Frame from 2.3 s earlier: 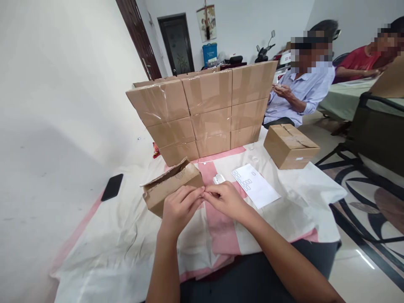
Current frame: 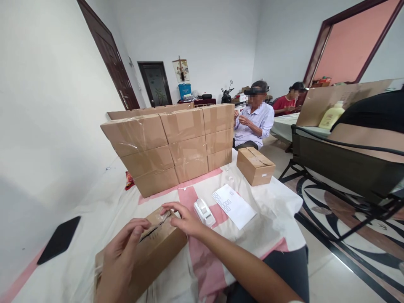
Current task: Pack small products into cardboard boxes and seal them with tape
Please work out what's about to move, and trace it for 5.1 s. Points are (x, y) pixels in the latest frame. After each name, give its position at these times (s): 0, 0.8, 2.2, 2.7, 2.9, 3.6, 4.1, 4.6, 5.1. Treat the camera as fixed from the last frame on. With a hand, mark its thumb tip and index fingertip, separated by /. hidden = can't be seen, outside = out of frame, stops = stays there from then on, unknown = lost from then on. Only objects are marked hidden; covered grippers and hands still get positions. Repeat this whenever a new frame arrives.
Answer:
long cardboard box: (146, 248) (141, 251) (137, 256) (138, 257) (138, 256) (139, 263) (139, 264) (132, 267) (133, 259)
strip of clear tape: hidden (165, 226) (170, 228) (171, 227) (169, 227) (171, 223) (167, 218) (167, 219) hidden
left hand: (140, 226)/(144, 228) (162, 225)/(165, 219) (171, 232)/(173, 229) (172, 230)/(172, 223) (173, 228)/(173, 222) (172, 223)/(172, 221) (168, 219)/(166, 214) (167, 218)/(167, 216) (172, 230)/(175, 221)
right hand: (171, 222)/(162, 206) (176, 231)/(163, 217) (177, 226)/(164, 212) (176, 227)/(165, 212) (174, 225)/(165, 213) (173, 229)/(166, 213) (175, 229)/(170, 207) (175, 231)/(171, 209) (176, 230)/(175, 209)

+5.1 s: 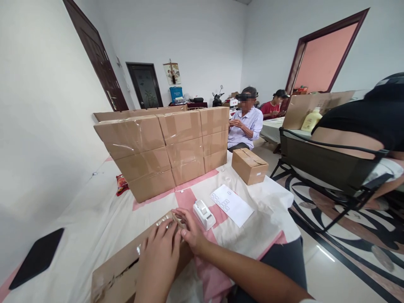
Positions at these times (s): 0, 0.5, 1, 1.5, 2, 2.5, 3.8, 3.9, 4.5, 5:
long cardboard box: (139, 265) (138, 264) (191, 228) (278, 191) (263, 178) (252, 168) (249, 160) stops
medium cardboard box: hidden hidden hidden hidden hidden hidden hidden hidden (117, 159) (136, 160)
left hand: (175, 232)/(177, 223) (185, 256)/(181, 224) (189, 249)/(179, 226) (191, 238)/(186, 219) (192, 236)/(191, 224) (229, 238)/(227, 224) unknown
right hand: (180, 232)/(176, 211) (179, 267)/(172, 216) (230, 261)/(234, 215) (297, 193)/(317, 185) (276, 184)/(292, 176) (257, 174)/(271, 167) (228, 184)/(226, 187) (205, 184)/(203, 186) (96, 188)/(98, 183) (117, 173)/(126, 166)

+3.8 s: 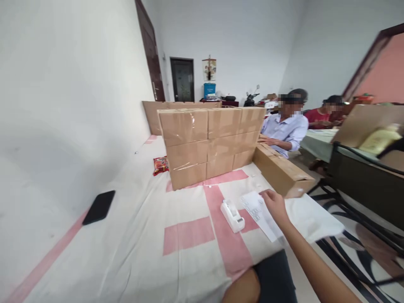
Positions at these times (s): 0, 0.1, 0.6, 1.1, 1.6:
medium cardboard box: hidden hidden (162, 146) (173, 150) (141, 148)
red snack packet: (161, 165) (161, 165) (161, 165) (155, 164) (127, 165)
right hand: (264, 194)/(259, 196) (239, 187)/(236, 189) (144, 168)/(145, 164) (156, 157)/(163, 153) (128, 156)/(128, 157)

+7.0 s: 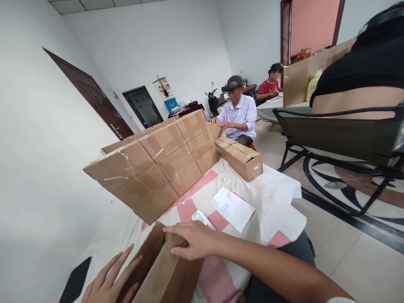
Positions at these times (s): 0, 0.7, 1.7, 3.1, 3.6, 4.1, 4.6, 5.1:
medium cardboard box: (165, 269) (158, 295) (144, 258) stops
left hand: (132, 281)/(142, 257) outside/(154, 290) (213, 226)/(195, 206) (212, 226)/(195, 207) (211, 227)/(195, 208) stops
right hand: (171, 257)/(163, 228) (173, 246)/(167, 229) (195, 210)/(194, 208) (205, 226)/(211, 221) (207, 228)/(211, 225) (209, 229)/(211, 226) stops

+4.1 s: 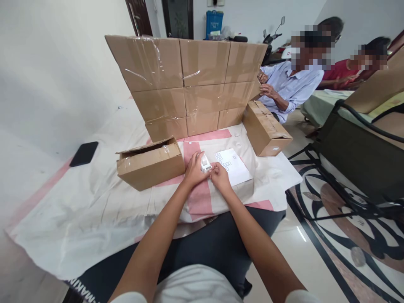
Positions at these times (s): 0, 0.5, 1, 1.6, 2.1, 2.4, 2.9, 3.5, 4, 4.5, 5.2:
white label sheet: (234, 167) (234, 167) (234, 167) (234, 167) (234, 167) (234, 167) (234, 167) (234, 167) (234, 167) (226, 165) (220, 162)
strip of clear tape: hidden hidden (210, 171) (207, 166) (199, 182) (145, 187) (143, 171) (143, 154) (144, 152) hidden hidden
left hand: (209, 171)/(204, 152) (209, 171)/(205, 153) (210, 173)/(204, 153) (206, 168)/(207, 167) (194, 184)/(196, 186) (141, 182)/(145, 187) (138, 162)/(135, 170) (146, 158)/(141, 153) (148, 149)/(149, 148) (192, 166)/(196, 161) (220, 166)/(212, 151)
right hand: (210, 172)/(212, 171) (210, 171)/(213, 171) (211, 172)/(213, 171) (207, 167)/(210, 168) (214, 163)/(213, 163) (187, 161)/(183, 152) (165, 165)/(164, 151) (165, 165)/(165, 152) (164, 165)/(164, 154) (215, 154)/(226, 145) (215, 154)/(215, 151)

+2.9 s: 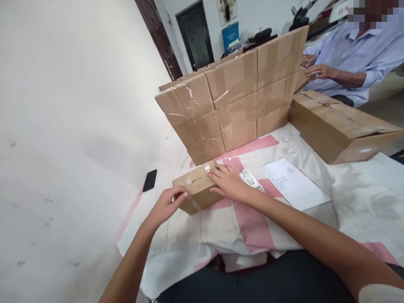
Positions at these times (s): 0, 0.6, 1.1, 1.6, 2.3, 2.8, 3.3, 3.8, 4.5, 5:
white label sheet: (295, 184) (295, 184) (295, 184) (282, 184) (272, 182) (261, 171) (270, 180) (269, 183) (287, 184) (287, 184)
strip of clear tape: (193, 201) (190, 181) (190, 179) hidden hidden hidden hidden hidden hidden hidden
left hand: (188, 193)/(186, 200) (193, 185)/(189, 180) (194, 176)/(194, 174) (241, 194)/(244, 188) (274, 189)/(259, 171) (263, 181)/(263, 176) (266, 183)/(266, 179) (258, 178)/(262, 176) (252, 173)/(253, 182) (242, 182)/(245, 181)
right hand: (211, 190)/(208, 177) (211, 191)/(209, 177) (210, 191)/(208, 179) (263, 172)/(275, 158) (265, 175)/(263, 170) (264, 178)/(258, 163) (266, 177)/(267, 153) (269, 177)/(268, 154) (259, 173)/(256, 172) (260, 172)/(256, 172)

